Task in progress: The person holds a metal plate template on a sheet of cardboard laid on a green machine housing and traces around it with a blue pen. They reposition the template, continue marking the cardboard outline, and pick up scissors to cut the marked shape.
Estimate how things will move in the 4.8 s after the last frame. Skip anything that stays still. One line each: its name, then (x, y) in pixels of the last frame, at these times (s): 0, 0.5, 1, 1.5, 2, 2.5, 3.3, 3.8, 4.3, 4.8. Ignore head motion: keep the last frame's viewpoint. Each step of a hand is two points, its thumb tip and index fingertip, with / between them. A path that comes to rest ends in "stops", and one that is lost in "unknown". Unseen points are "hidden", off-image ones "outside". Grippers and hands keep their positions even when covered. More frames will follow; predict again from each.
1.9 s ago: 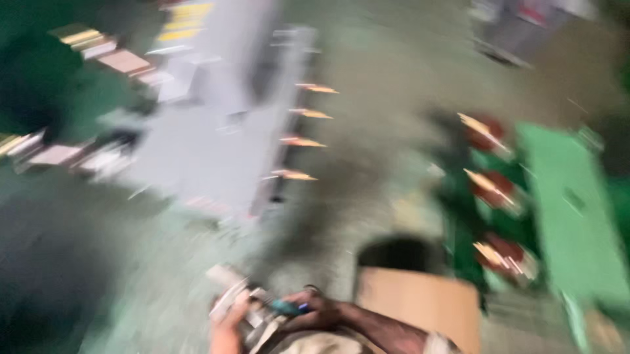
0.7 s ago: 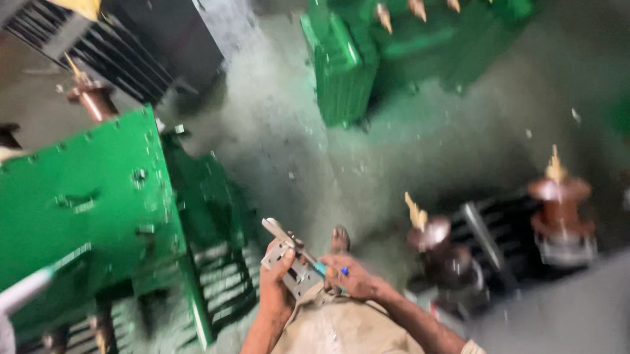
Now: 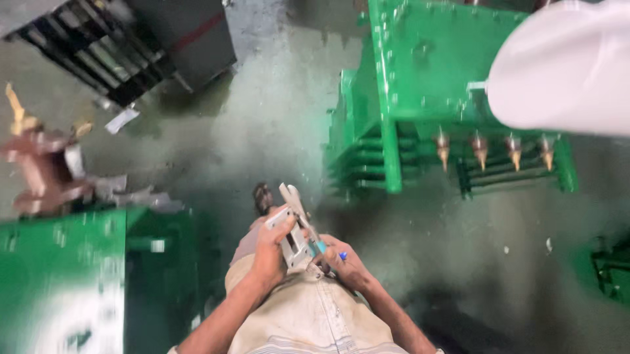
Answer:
slotted metal plate template: (289, 237) (264, 53) outside outside outside outside outside outside outside outside
teal-handled snips: (305, 224) (285, 87) outside outside outside outside outside outside outside outside
blue-capped pen: (343, 256) (313, 91) outside outside outside outside outside outside outside outside
left hand: (292, 216)/(300, 212) (261, 35)/(275, 41) outside outside outside outside outside outside outside outside
right hand: (329, 256)/(309, 246) (301, 77)/(286, 84) outside outside outside outside outside outside outside outside

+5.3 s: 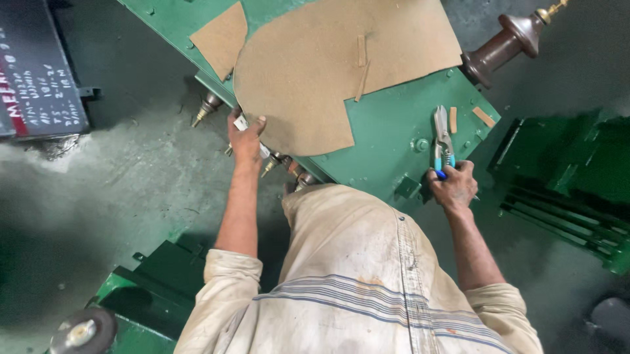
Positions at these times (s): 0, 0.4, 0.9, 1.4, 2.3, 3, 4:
slotted metal plate template: (249, 135) (263, 174) (335, 122) (339, 118) (330, 127) (338, 141) (327, 137)
blue-capped pen: (440, 175) (457, 186) (367, 180) (386, 167) (391, 137) (358, 136) (343, 147)
large cardboard sheet: (330, 64) (295, 142) stops
left hand: (262, 114)/(244, 103) (271, 148)/(237, 130) (344, 115)/(328, 83) (357, 130)/(337, 92) (329, 134)/(318, 113) (333, 157)/(333, 141) (328, 162)/(330, 146)
right hand: (429, 172)/(443, 171) (442, 173)/(450, 172) (364, 188)/(359, 187) (380, 176)/(377, 176) (383, 153)/(384, 144) (356, 144)/(354, 139) (339, 151)/(342, 146)

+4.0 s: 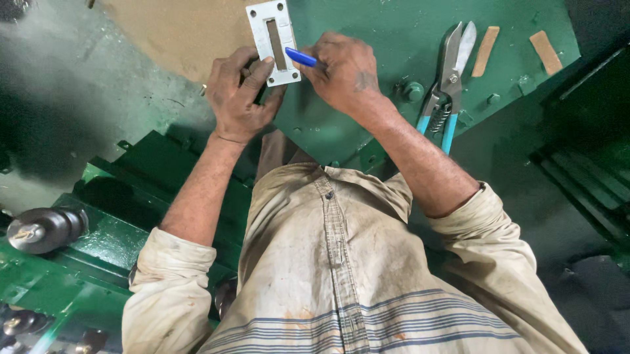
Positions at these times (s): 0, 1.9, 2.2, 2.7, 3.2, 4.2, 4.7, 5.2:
slotted metal plate template: (274, 42) (292, 54) (289, 41) (284, 21) (293, 16) (301, 12) (298, 12) (294, 4)
blue-capped pen: (304, 59) hidden (331, 16) (387, 3) (328, 23) outside (332, 51) (302, 22)
left hand: (280, 81)/(272, 61) (280, 74)/(279, 50) (280, 74)/(278, 44) (289, 73)/(277, 41) (295, 66)/(286, 40) (301, 65)/(289, 47) (300, 63)/(287, 42) (300, 63)/(289, 33)

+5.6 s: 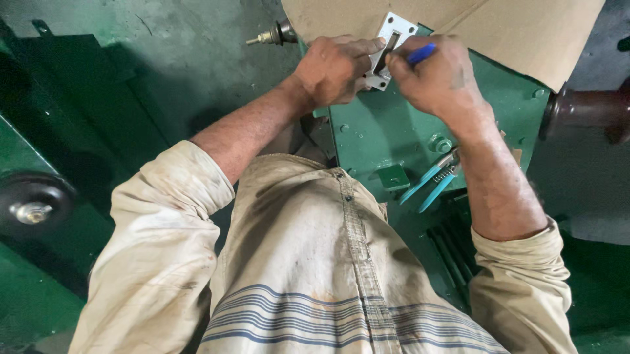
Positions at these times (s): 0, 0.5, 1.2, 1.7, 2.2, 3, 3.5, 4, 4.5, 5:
blue-capped pen: (415, 56) (429, 13) (427, 49) (427, 75) (463, 65) (455, 42) (421, 38) outside (467, 32) (466, 27)
left hand: (364, 88)/(373, 62) (366, 88)/(370, 64) (368, 88)/(377, 63) (368, 90)/(379, 63) (367, 90)/(371, 68) (359, 91)/(377, 63) (362, 89)/(381, 57) (361, 90)/(381, 57) (360, 89)/(379, 61) (363, 83)/(382, 50)
right hand: (390, 58)/(396, 61) (405, 20)/(411, 21) (407, 35)/(411, 33) (408, 53)/(412, 47) (442, 49)/(444, 44) (436, 28)/(438, 30) (409, 30)/(415, 32) (430, 5)/(432, 3) (438, 26)/(437, 22) (430, 21)/(432, 16)

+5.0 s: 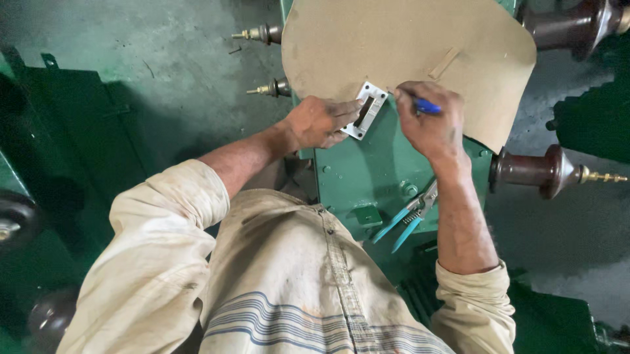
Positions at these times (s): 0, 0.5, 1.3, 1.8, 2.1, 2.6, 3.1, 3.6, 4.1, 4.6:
blue-capped pen: (419, 102) (410, 103) (408, 93) (378, 116) (408, 79) (422, 147) (392, 160) (360, 163) (385, 131) (385, 164)
right hand: (394, 96)/(395, 93) (389, 93)/(391, 92) (386, 89)/(385, 88) (366, 105)/(368, 101) (383, 79)/(383, 80) (401, 137)/(400, 133) (378, 149)/(380, 147) (356, 152)/(360, 150) (369, 133)/(372, 134) (368, 151)/(370, 148)

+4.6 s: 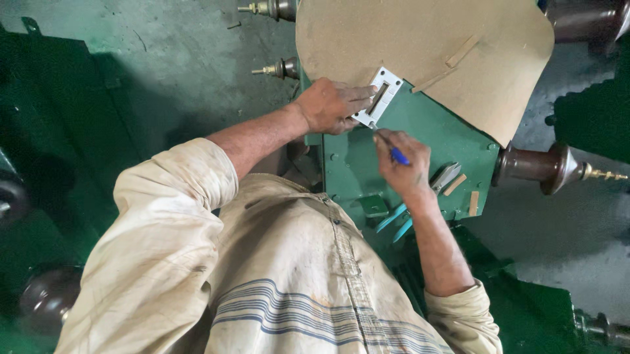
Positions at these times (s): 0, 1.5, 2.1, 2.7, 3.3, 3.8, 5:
slotted metal plate template: (378, 97) (388, 95) (384, 93) (380, 99) (379, 102) (382, 98) (382, 111)
blue-capped pen: (394, 150) (370, 126) (384, 115) (396, 129) (379, 155) (455, 99) (372, 74)
left hand: (352, 125)/(369, 101) (356, 124)/(376, 106) (357, 124)/(376, 99) (352, 127)/(370, 107) (355, 126)/(371, 107) (354, 127)/(373, 95) (380, 145)/(382, 136)
right hand: (378, 137)/(379, 133) (359, 124)/(363, 121) (367, 117)/(369, 111) (371, 125)/(371, 119) (363, 143)/(362, 133) (425, 90)/(429, 87) (365, 93)/(364, 88)

